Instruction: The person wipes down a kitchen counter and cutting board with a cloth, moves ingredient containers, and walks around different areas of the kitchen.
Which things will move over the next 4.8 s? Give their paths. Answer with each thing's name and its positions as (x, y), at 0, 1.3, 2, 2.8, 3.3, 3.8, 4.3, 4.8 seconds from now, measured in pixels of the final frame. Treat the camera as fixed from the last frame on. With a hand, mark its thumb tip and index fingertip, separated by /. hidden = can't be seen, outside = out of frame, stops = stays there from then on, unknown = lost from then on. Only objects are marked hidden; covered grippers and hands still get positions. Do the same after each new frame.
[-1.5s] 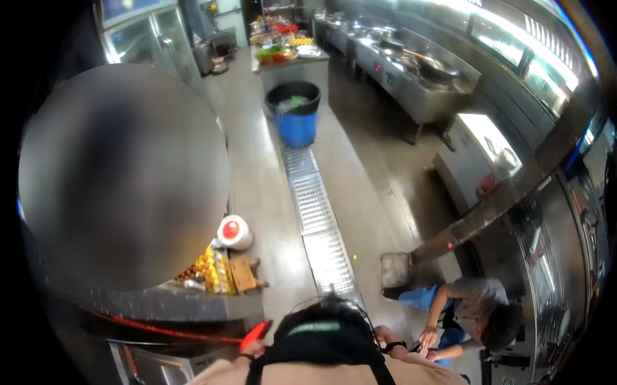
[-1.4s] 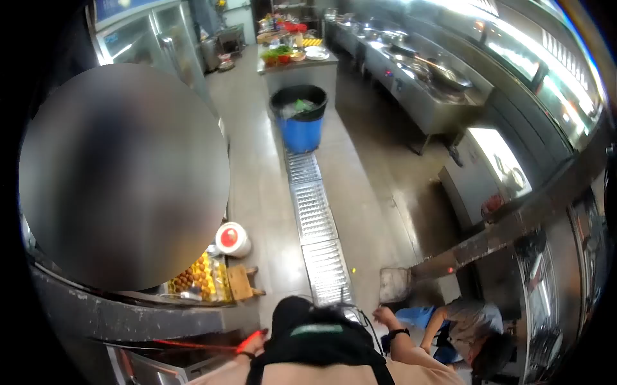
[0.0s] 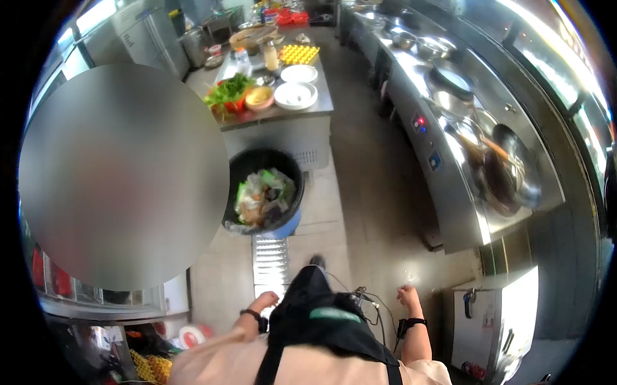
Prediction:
beige wiping cloth: (303, 38) (303, 38) (303, 38) (301, 37) (297, 33) (301, 25) (316, 18) (312, 14)
left hand: (278, 296)/(278, 300) (352, 65)/(350, 64) (323, 43)/(318, 40) (311, 28)/(305, 25) (302, 23)/(296, 21) (305, 15)/(300, 15) (305, 14)/(303, 17) (306, 17)/(305, 19)
right hand: (398, 290)/(397, 291) (388, 51)/(386, 52) (363, 33)/(362, 35) (326, 14)/(323, 15) (319, 13)/(318, 15) (308, 10)/(305, 11) (314, 10)/(311, 11) (312, 6)/(309, 7)

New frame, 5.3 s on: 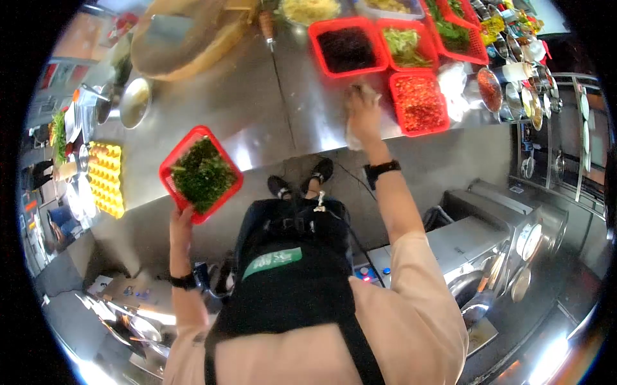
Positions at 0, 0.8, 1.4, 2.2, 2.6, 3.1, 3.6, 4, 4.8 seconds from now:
beige wiping cloth: (362, 100) (236, 115) (233, 119) (268, 66) (215, 91) (268, 72) (272, 106) (277, 135) (237, 137)
red basket of chopped green herbs: (202, 174) (175, 183) (168, 193) (182, 164) (186, 174) (189, 182) (225, 145) (344, 131) (349, 107)
left hand: (191, 206)/(192, 197) (165, 213)/(166, 204) (160, 221)/(163, 212) (173, 197)/(176, 189) (180, 204)/(181, 197) (180, 214)/(182, 208) (202, 182)/(205, 173) (318, 148)/(318, 148) (170, 163)/(175, 162)
right hand: (355, 110)/(355, 90) (247, 129)/(239, 118) (237, 129)/(228, 116) (271, 66)/(263, 53) (221, 87)/(214, 86) (266, 90)/(261, 77) (239, 145)/(239, 125) (297, 162)/(290, 154) (239, 144)/(222, 133)

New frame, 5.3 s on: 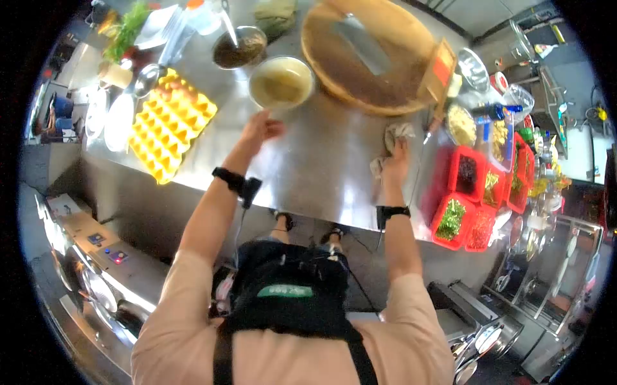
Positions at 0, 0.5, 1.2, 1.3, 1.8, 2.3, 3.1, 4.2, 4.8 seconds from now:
beige wiping cloth: (396, 139) (313, 87) (300, 118) (302, 118) (257, 131) (325, 136) (375, 137) (303, 143) (369, 171)
metal bowl with yellowish mixture: (281, 84) (256, 138) (204, 180) (202, 178) (196, 172) (214, 153) (232, 114) stops
left hand: (268, 111)/(274, 115) (229, 152)/(236, 156) (183, 198)/(192, 199) (181, 196)/(190, 197) (177, 190)/(185, 193) (194, 171)/(202, 176) (199, 165)/(208, 167) (184, 205)/(194, 208) (313, 216)/(326, 223)
right hand: (395, 156)/(398, 138) (325, 96)/(323, 80) (314, 122)/(301, 107) (313, 114)/(301, 97) (277, 131)/(258, 124) (337, 141)/(327, 128) (391, 149)/(386, 135) (331, 145)/(319, 132) (386, 192)/(377, 178)

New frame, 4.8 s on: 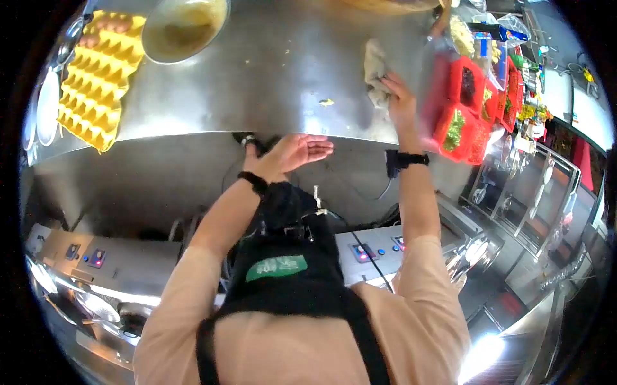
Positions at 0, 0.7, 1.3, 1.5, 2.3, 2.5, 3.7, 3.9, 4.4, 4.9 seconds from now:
beige wiping cloth: (376, 71) (368, 108) (330, 101) (327, 32) (269, 53) (246, 38) (76, 111) (52, 150) (33, 146) (36, 220)
left hand: (310, 132)/(327, 139) (308, 123)/(326, 127) (278, 127)/(296, 128) (275, 133)/(294, 138) (236, 137)/(254, 139) (213, 137)/(232, 139) (117, 156)/(129, 158) (126, 146)/(139, 149) (117, 146)/(128, 146) (84, 169)/(91, 174)
right hand: (397, 96)/(387, 79) (376, 127)/(368, 113) (354, 98)/(348, 81) (349, 39)/(341, 22) (308, 55)/(291, 34) (291, 51)/(274, 32) (138, 85)/(126, 69) (129, 119)/(115, 112) (118, 109)/(102, 104) (85, 175)/(79, 170)

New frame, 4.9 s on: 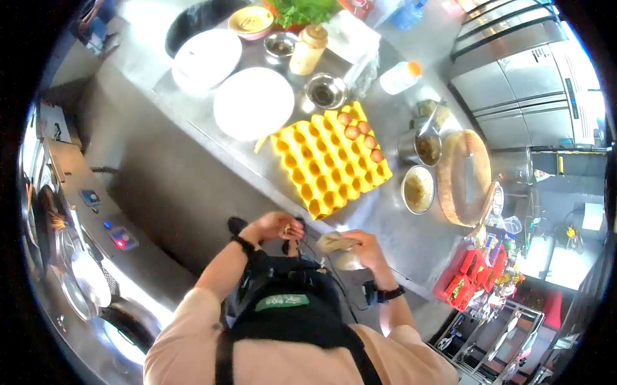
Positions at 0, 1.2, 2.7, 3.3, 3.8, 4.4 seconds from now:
beige wiping cloth: (336, 245) (385, 219) stops
left hand: (290, 214)/(301, 227) (115, 44)/(126, 45) (95, 24)/(97, 26) outside outside outside
right hand: (357, 247)/(345, 236) (195, 141)/(192, 133) outside outside outside outside

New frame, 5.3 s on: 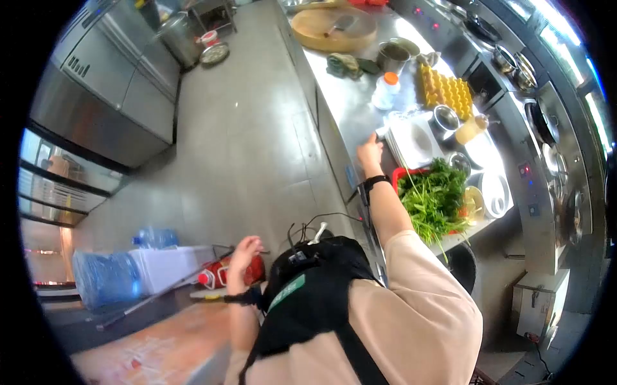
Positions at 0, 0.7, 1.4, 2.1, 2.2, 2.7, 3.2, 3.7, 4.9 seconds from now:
roll of plastic-wrapped foil: (400, 121) (352, 111) (222, 25) (162, 17) (162, 14) outside outside outside hidden
left hand: (257, 242)/(259, 241) (181, 148)/(183, 151) (186, 56)/(187, 56) (162, 24)/(162, 21) (161, 20)/(162, 16) outside outside outside (148, 1)/(149, 1)
right hand: (365, 148)/(376, 134) (321, 134)/(332, 131) (221, 28)/(224, 26) (168, 8)/(170, 7) (170, 5)/(171, 4) outside outside outside outside

